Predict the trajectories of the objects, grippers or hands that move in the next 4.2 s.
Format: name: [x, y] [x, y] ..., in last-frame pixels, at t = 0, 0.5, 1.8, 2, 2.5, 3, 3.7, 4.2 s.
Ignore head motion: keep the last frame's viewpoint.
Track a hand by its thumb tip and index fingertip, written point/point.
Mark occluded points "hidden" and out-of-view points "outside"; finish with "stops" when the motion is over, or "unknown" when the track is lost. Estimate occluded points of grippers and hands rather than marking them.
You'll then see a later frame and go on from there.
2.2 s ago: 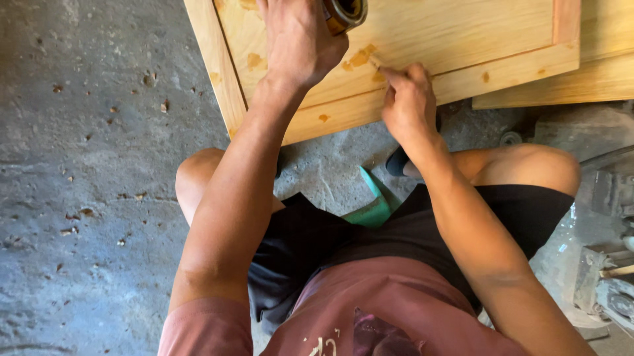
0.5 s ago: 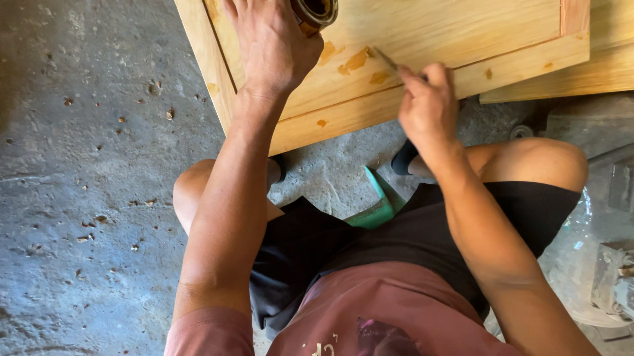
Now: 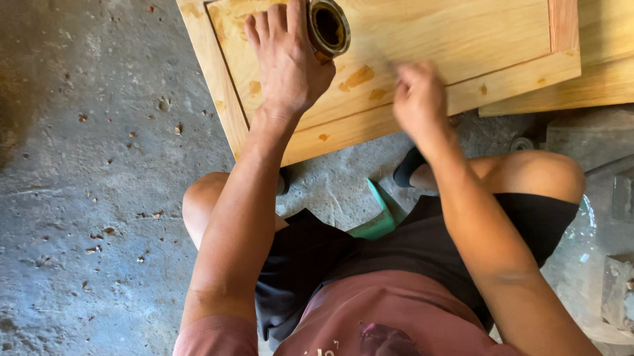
small open tin of wood filler: [326, 30] [329, 26] [302, 9] [306, 12] [328, 32] [346, 52] [356, 164] [377, 146]
small metal knife: [388, 65] outside outside [363, 5] [349, 25] [515, 31] [462, 107] [453, 112]
left hand: [320, 51]/outside [324, 52]/outside [304, 37]/outside [305, 37]/outside [316, 54]/[311, 1] [348, 78]/[332, 23] [361, 182]/[346, 141] [376, 164]/[371, 125]
right hand: [402, 82]/[391, 64] [400, 6]/outside [381, 24]/[376, 3] [368, 27]/[365, 6] [368, 28]/[365, 13] [532, 39]/[528, 38] [465, 119]/[467, 104] [460, 131]/[462, 113]

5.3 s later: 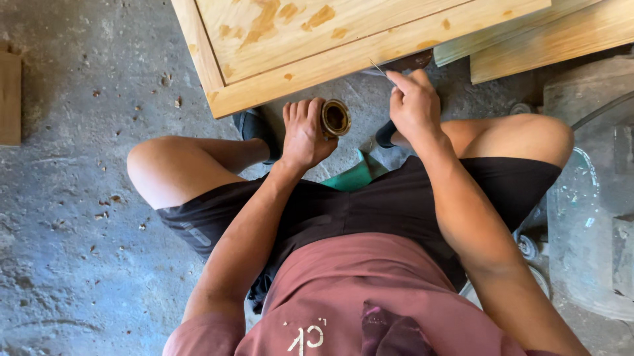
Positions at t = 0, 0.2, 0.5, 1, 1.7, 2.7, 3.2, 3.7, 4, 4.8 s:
small open tin of wood filler: [333, 120] [334, 118] [335, 120] [318, 120] [237, 57] [276, 47] [341, 97] [305, 122] [338, 135] [361, 125]
small metal knife: [383, 72] [370, 74] [358, 85] outside [489, 53] outside outside [516, 9] [391, 118] [462, 110]
framed wooden cabinet door: [342, 15] [342, 15] [342, 15] outside outside outside outside [369, 6] stops
left hand: [331, 137]/[323, 101] [331, 134]/[324, 100] [332, 133]/[325, 99] [330, 137]/[311, 103] [243, 60]/[228, 38] [284, 68]/[266, 33] [352, 110]/[333, 80] [320, 145]/[299, 111] [339, 160]/[324, 118] [354, 138]/[352, 97]
right hand: [398, 87]/[389, 73] [385, 96]/[376, 80] [377, 94]/[368, 80] outside [496, 57]/[500, 64] [495, 2]/[496, 5] outside [523, 26]/[527, 31] [432, 127]/[415, 113] [500, 114]/[493, 107]

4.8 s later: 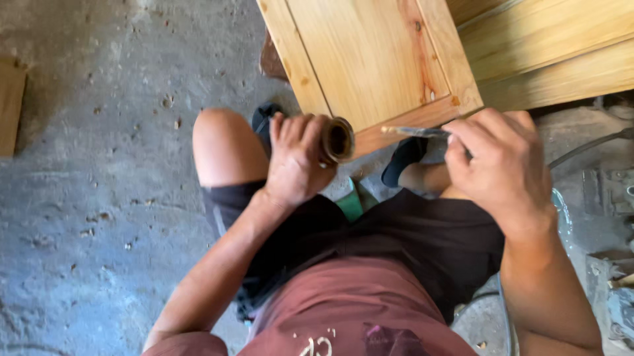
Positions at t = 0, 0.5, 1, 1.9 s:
small open tin of wood filler: [335, 140] [263, 2] [288, 6] [290, 21]
small metal knife: [422, 132] [408, 38] [399, 28] [376, 40]
left hand: [328, 153]/[328, 113] [268, 31]/outside [289, 29]/outside [291, 45]/outside
right hand: [453, 138]/[447, 131] [420, 59]/[416, 48] [414, 53]/[407, 36] [399, 55]/[394, 40]

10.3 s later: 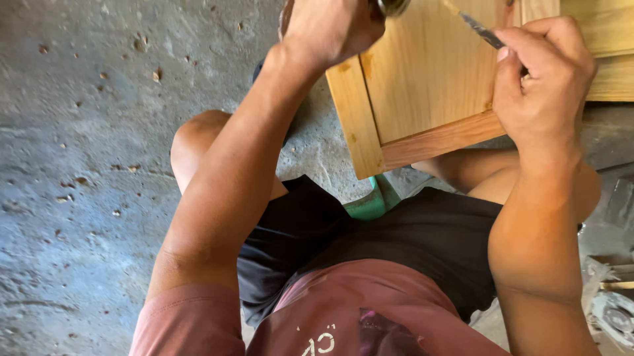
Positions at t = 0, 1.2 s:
small open tin of wood filler: [390, 7] [415, 49]
small metal knife: [482, 32] [481, 85]
left hand: [374, 23]/[377, 5] [392, 73]/[418, 17]
right hand: [507, 69]/[490, 48] [505, 93]/[502, 88]

